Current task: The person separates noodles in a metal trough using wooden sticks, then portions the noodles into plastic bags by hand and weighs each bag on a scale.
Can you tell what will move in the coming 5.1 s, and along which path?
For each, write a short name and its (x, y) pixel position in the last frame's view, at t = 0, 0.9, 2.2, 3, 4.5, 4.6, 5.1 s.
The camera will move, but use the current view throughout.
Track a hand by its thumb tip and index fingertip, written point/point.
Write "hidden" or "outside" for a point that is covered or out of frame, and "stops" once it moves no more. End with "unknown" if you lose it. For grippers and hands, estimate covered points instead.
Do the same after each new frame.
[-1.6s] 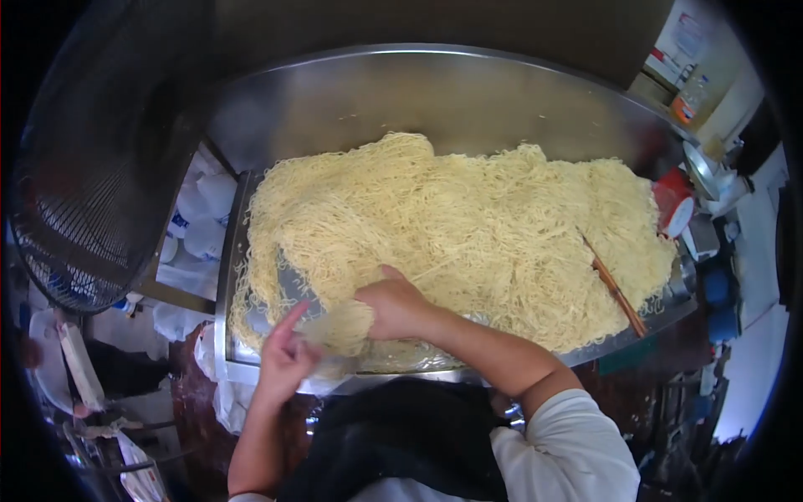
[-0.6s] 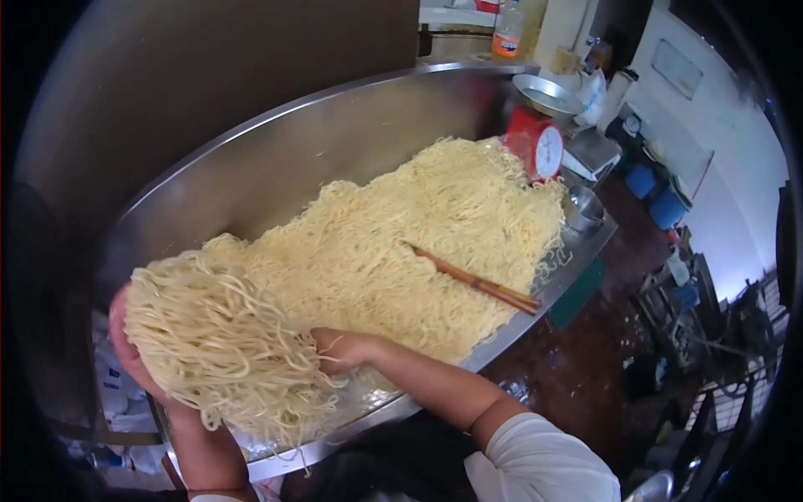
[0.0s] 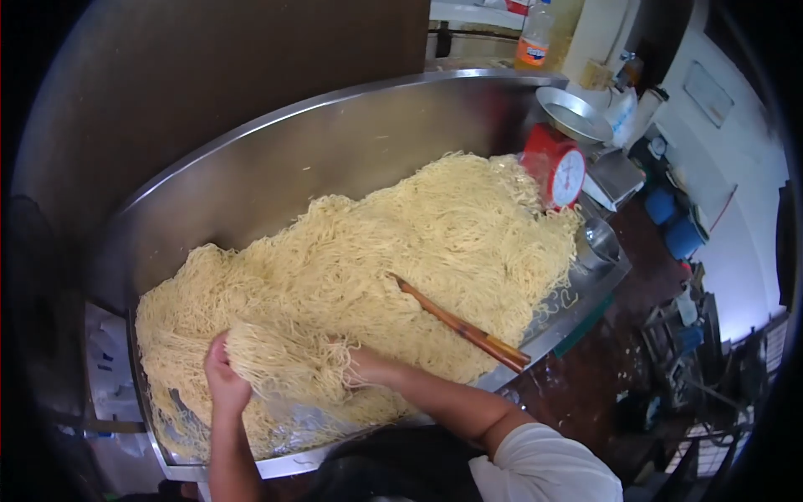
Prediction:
clear plastic bag: hidden hidden (192, 431) (157, 444) (177, 444) (177, 445) (168, 452)
portion of yellow noodles: (289, 361) (301, 369) (208, 412) (205, 436) (184, 442) (181, 440) (169, 451)
left hand: (254, 352)/(240, 331) (290, 366)/(272, 346) (176, 430)/(162, 404) (140, 433)/(138, 423) (162, 453)/(153, 436) (157, 449)/(149, 437) (132, 435)/(132, 425)
right hand: (327, 374)/(316, 349) (341, 400)/(327, 378) (226, 411)/(218, 394) (220, 443)/(202, 415) (214, 447)/(187, 417) (208, 445)/(191, 421) (170, 434)/(159, 415)

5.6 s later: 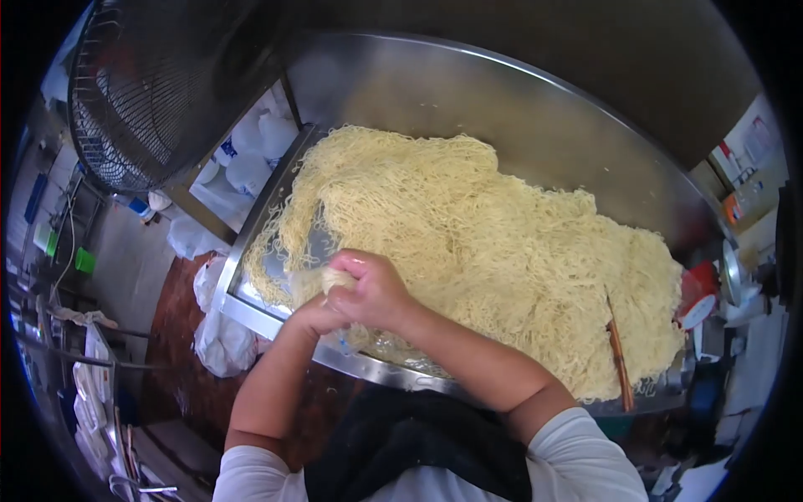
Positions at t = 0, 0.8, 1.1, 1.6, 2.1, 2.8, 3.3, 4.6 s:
clear plastic bag: (320, 299) (305, 306) (333, 326) (302, 311) (293, 303) (329, 295) (372, 340) (704, 377)
portion of yellow noodles: (333, 289) (305, 303) (325, 311) (302, 307) (289, 302) (330, 311) (382, 356) (716, 386)
left hand: (365, 308)/(368, 288) (265, 318)/(269, 305) (319, 319)/(324, 296) (260, 323)/(257, 319) (246, 295)/(250, 277) (295, 254)/(303, 258) (321, 330)/(320, 307) (727, 337)/(724, 337)
right hand: (334, 293)/(334, 278) (331, 327)/(346, 288) (316, 317)/(322, 305) (461, 208)/(474, 220) (327, 319)/(339, 309) (331, 270)/(333, 247) (415, 330)/(410, 330) (733, 391)/(734, 390)

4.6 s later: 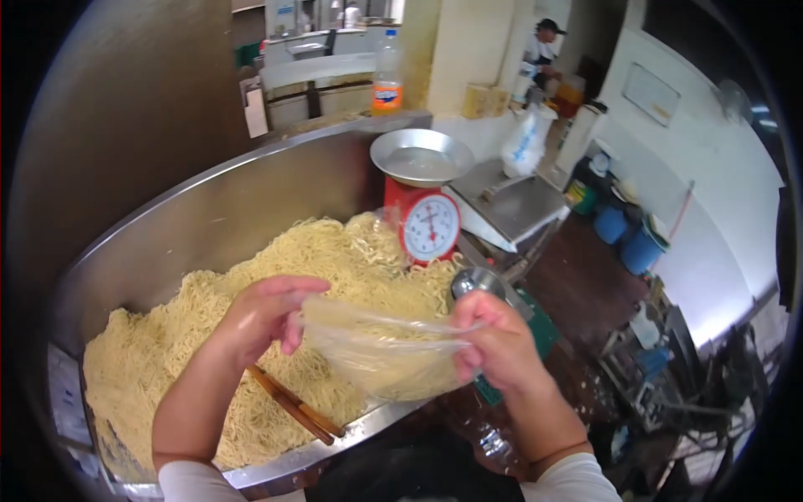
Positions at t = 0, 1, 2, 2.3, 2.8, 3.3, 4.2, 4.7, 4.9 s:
clear plastic bag: (386, 349) (443, 126) (461, 130) (463, 132) (463, 132) (458, 125) (479, 135) (478, 135) (461, 135)
portion of yellow noodles: (391, 361) (465, 134) (468, 143) (479, 138) (479, 138) (469, 136) (493, 140) (490, 140) (472, 142)
small clump of noodle strands: hidden hidden hidden (438, 124) (449, 68) (442, 23) (453, 70) (424, 72) (368, 36)
left hand: (299, 299)/(320, 293) (413, 80)/(415, 86) (439, 86)/(441, 82) (431, 100)/(445, 72) (444, 81)/(444, 83) outside/(462, 8) outside/(463, 5) (407, 4)/(414, 14) outside
right hand: (461, 333)/(461, 330) (475, 92)/(470, 92) (436, 130)/(426, 127) (445, 114)/(440, 111) (469, 62)/(466, 61) (438, 113)/(433, 110) (454, 116)/(449, 111) (457, 119)/(451, 121) (450, 124)/(447, 125)

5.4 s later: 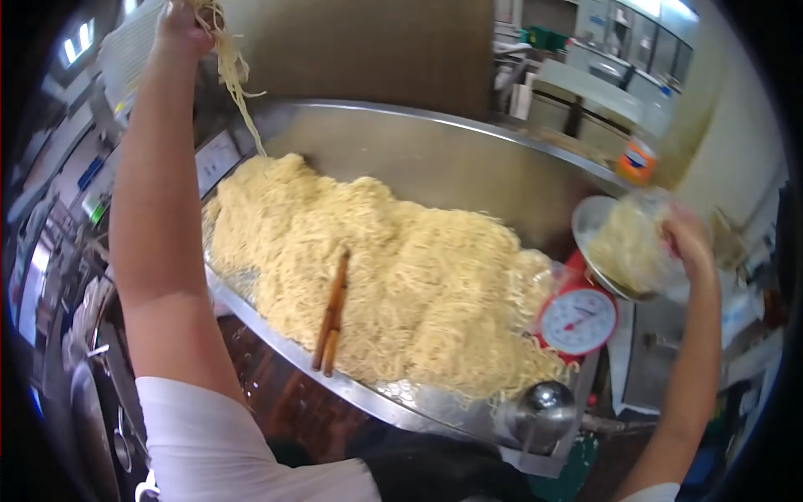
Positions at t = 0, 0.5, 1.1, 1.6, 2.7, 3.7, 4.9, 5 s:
clear plastic bag: (635, 241) (638, 238) (666, 261) (669, 253) (668, 228) (457, 398) stops
portion of yellow noodles: (627, 247) (631, 248) (669, 278) (671, 274) (674, 260) (441, 401) (444, 416) (444, 418)
left hand: outside (242, 177)/(236, 176) (573, 219)/(568, 217) (614, 253)/(598, 254) (599, 112)/(583, 127) (384, 354)/(381, 341) (445, 401)/(443, 385) (446, 402)/(445, 393)
right hand: (665, 225)/(665, 229) (663, 224)/(668, 229) (687, 241)/(689, 232) (700, 235)/(712, 221) (716, 174)/(709, 172) (503, 439)/(528, 405) (466, 383)/(468, 381) (462, 385)/(466, 379)

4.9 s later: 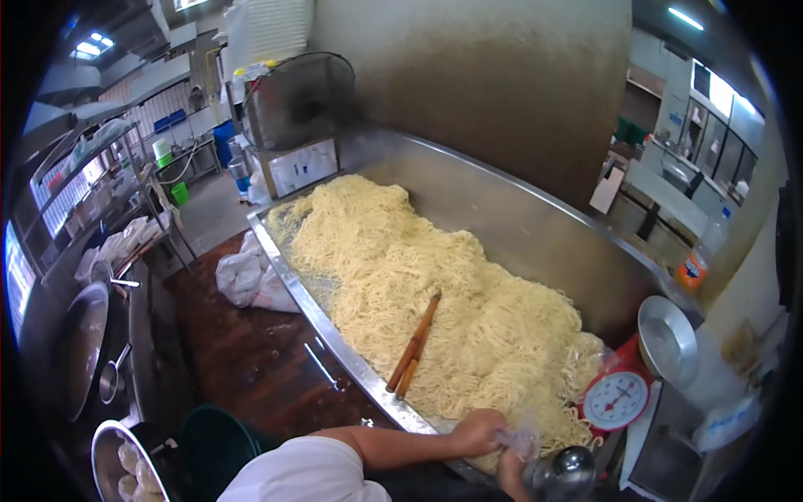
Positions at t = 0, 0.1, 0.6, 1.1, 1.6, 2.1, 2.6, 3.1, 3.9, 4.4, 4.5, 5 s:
clear plastic bag: (508, 448) (503, 447) (504, 440) (489, 449) (500, 449) (496, 448) (485, 441) (490, 445) outside (108, 476) (108, 476) hidden
portion of yellow noodles: (487, 459) (484, 462) (478, 447) (472, 431) (503, 447) (489, 452) (477, 448) (486, 451) outside (110, 477) (110, 477) hidden
left hand: (502, 443)/(504, 429) (500, 445)/(502, 437) (505, 444)/(509, 416) (504, 443)/(511, 426) (492, 449)/(491, 442) (498, 438)/(518, 426) (489, 433)/(487, 428) (499, 435)/(492, 436) (393, 480)/(392, 485) (113, 464)/(107, 453) (123, 454)/(122, 442) (274, 439)/(272, 420)
right hand: (512, 435)/(512, 434) (504, 437)/(509, 432) (538, 411)/(530, 416) (499, 457)/(503, 457) (485, 460)/(478, 471) (516, 433)/(512, 432) (492, 439)/(508, 422) (499, 442)/(501, 433) (467, 460)/(465, 462) outside outside (450, 408)/(449, 408)

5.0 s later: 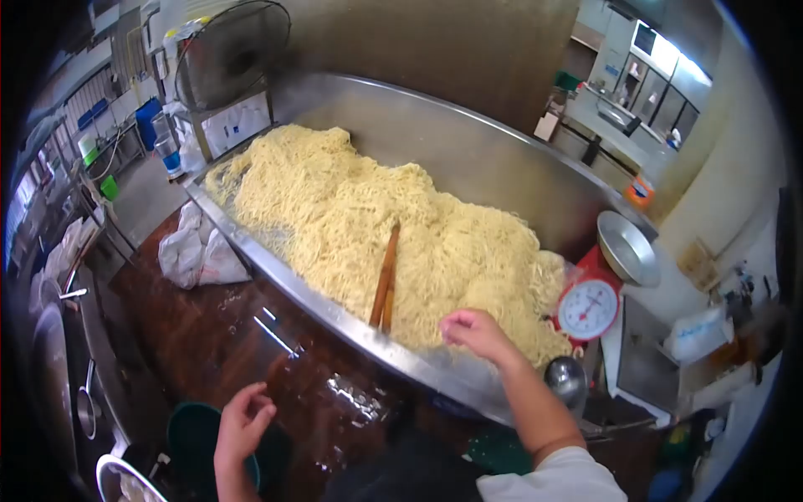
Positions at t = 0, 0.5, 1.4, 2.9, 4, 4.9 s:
left hand: (271, 411)/(262, 389) (325, 405)/(313, 399) (294, 378)/(291, 371) (187, 299)/(190, 298) (169, 100)/(164, 96) (134, 79)/(141, 72)
right hand: (444, 328)/(442, 329) (426, 180)/(425, 178) (545, 210)/(545, 216) (245, 260)/(250, 261) (210, 167)/(216, 168) (204, 167)/(211, 167)

